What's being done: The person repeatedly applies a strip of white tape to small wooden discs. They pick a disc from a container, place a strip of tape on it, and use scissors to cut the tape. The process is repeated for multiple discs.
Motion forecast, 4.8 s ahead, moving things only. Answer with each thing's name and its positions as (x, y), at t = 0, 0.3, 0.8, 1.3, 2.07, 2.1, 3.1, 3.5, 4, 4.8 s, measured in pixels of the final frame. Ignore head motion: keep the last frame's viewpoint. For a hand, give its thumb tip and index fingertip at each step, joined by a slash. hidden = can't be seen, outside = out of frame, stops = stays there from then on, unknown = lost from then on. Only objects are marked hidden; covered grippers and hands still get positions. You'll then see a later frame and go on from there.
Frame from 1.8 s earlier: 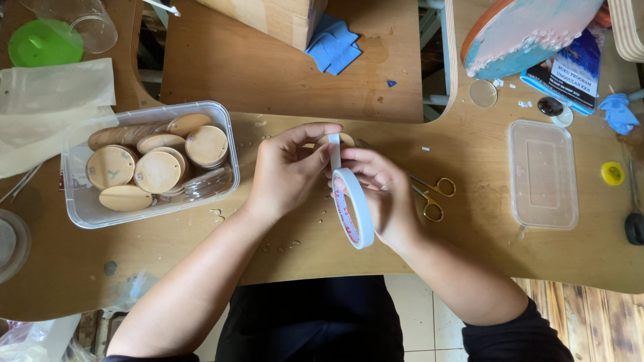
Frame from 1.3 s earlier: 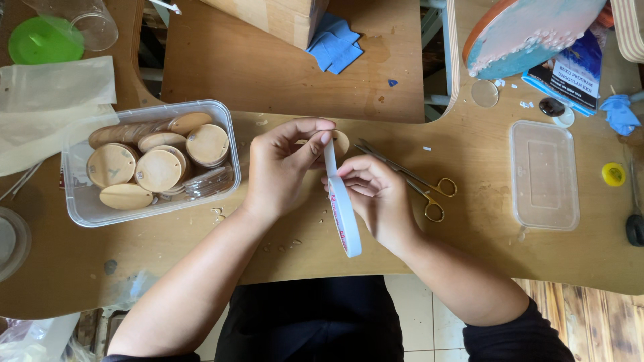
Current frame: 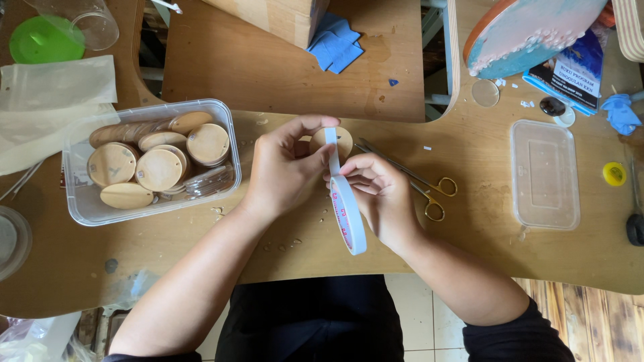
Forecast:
roll of white tape: (347, 214) (346, 215) (347, 214) (351, 213) (345, 212) (344, 212) (338, 212) (334, 213) (338, 215) (339, 218)
left hand: (334, 152)/(335, 127) (339, 150)/(336, 126) (336, 158)/(340, 127) (332, 149)/(340, 126) (317, 146)/(357, 135) (316, 148)/(358, 134) (323, 155)/(358, 137) (356, 195)/(361, 133) (360, 200)/(367, 150) (360, 202)/(370, 164)
right hand: (331, 186)/(339, 173) (330, 188)/(338, 173) (332, 185)/(341, 173) (329, 191)/(337, 174) (335, 182)/(344, 162) (336, 182)/(343, 162) (339, 183)/(347, 169) (343, 188)/(353, 165) (412, 180)/(417, 157) (449, 207)/(457, 209)

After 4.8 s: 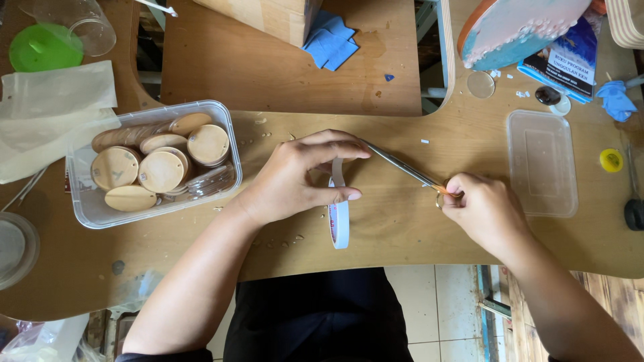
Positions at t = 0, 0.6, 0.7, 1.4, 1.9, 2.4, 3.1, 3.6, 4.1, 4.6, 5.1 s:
roll of white tape: (338, 213) (337, 217) (336, 218) (336, 220) (336, 221) (339, 216) (340, 215) (338, 218) (340, 220) (344, 230) (346, 231)
gold-handled scissors: (410, 172) (416, 190) (412, 190) (410, 192) (411, 191) (413, 189) (415, 190) (411, 197) (421, 196) (422, 194) (423, 189)
left hand: (359, 197)/(367, 159) (360, 209)/(373, 158) (361, 212)/(374, 157) (361, 213)/(375, 162) (357, 202)/(377, 165) (328, 166)/(375, 162) (348, 169)/(372, 158) (351, 168)/(370, 167) (354, 177)/(374, 172) (356, 181)/(376, 176) (356, 185)/(377, 180)
right hand: (448, 199)/(455, 200) (472, 225)/(453, 197) (464, 226)/(449, 191) (472, 229)/(448, 192) (469, 228)/(446, 194) (466, 228)/(447, 194) (467, 231)/(448, 195) (464, 231)/(445, 197) (473, 230)/(457, 200) (472, 212)/(452, 197) (466, 185)/(464, 194)

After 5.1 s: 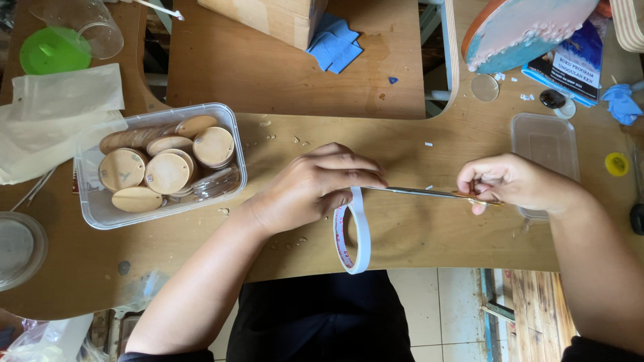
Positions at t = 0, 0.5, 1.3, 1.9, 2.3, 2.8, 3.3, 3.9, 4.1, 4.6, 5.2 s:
roll of white tape: (352, 235) (351, 234) (357, 219) (365, 210) (366, 208) (352, 209) (359, 222) stops
gold-handled scissors: (429, 193) (428, 192) (420, 184) (407, 171) (409, 171) (366, 152) stops
small wooden disc: hidden hidden hidden hidden (349, 155) (348, 155) (336, 147) (341, 147) (342, 152) (346, 153) (336, 144)
left hand: (362, 189)/(383, 184) (358, 191)/(386, 184) (347, 176)/(371, 152) (356, 173)/(370, 141) (357, 173)/(369, 142) (354, 173)/(367, 144) (336, 142)/(351, 135) (340, 167)/(348, 117) (339, 170)/(343, 121) (356, 162)/(365, 133) (328, 148)/(330, 143)
right hand: (471, 189)/(469, 197) (478, 193)/(471, 198) (457, 204)/(464, 197) (431, 198)/(438, 183) (430, 193)/(435, 176) (377, 199)/(369, 178) (374, 202)/(364, 192) (357, 137)/(359, 118) (342, 141)/(345, 134) (353, 139)/(352, 143) (373, 128)/(361, 122)

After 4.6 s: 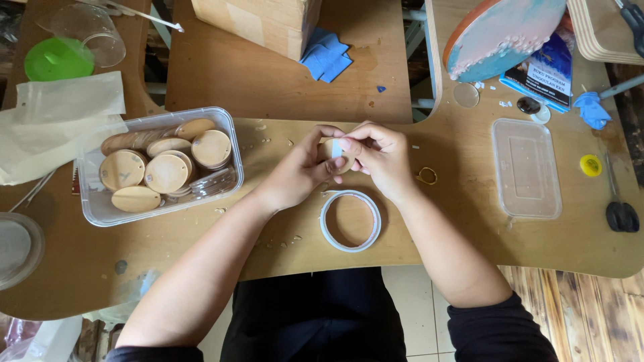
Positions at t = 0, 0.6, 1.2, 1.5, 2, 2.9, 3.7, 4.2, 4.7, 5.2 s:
roll of white tape: (350, 220) (350, 220) (350, 220) (350, 220) (350, 220) (350, 220) (349, 220) (353, 174) (368, 162) (368, 166)
small wooden disc: (337, 153) (327, 142) (180, 184) (179, 157) hidden hidden hidden hidden hidden hidden
small wooden disc: (210, 147) (210, 147) (210, 147) (210, 147) (217, 147) (205, 140) (325, 120) (324, 118) (340, 123) (343, 125)
left hand: (347, 161)/(354, 133) (320, 146)/(321, 142) (199, 175)/(207, 164) (192, 157)/(196, 143) (205, 159)/(212, 149) (203, 147)/(206, 140) (313, 119)/(319, 107) (310, 122)/(318, 103) (325, 134)/(325, 108) (338, 146)/(342, 130)
right hand: (343, 140)/(343, 144) (362, 129)/(351, 125) (358, 134)/(350, 124) (357, 133)/(348, 125) (356, 135)/(348, 126) (355, 137)/(346, 129) (355, 203)/(360, 191) (359, 182)/(364, 165) (365, 156)/(382, 157) (370, 155)/(387, 156)

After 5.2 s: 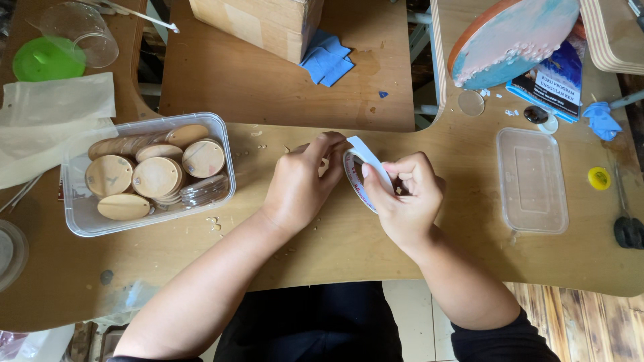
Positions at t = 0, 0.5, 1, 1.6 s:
roll of white tape: (368, 178) (366, 173) (357, 175) (353, 178)
small wooden disc: (343, 135) (346, 137) (327, 121) (346, 127)
left hand: (338, 156)/(342, 140) (335, 150)/(341, 133) (311, 140)/(323, 128) (345, 151)/(347, 144)
right hand: (371, 167)/(389, 168) (362, 168)/(378, 161) (356, 172)/(369, 162) (342, 179)/(364, 174)

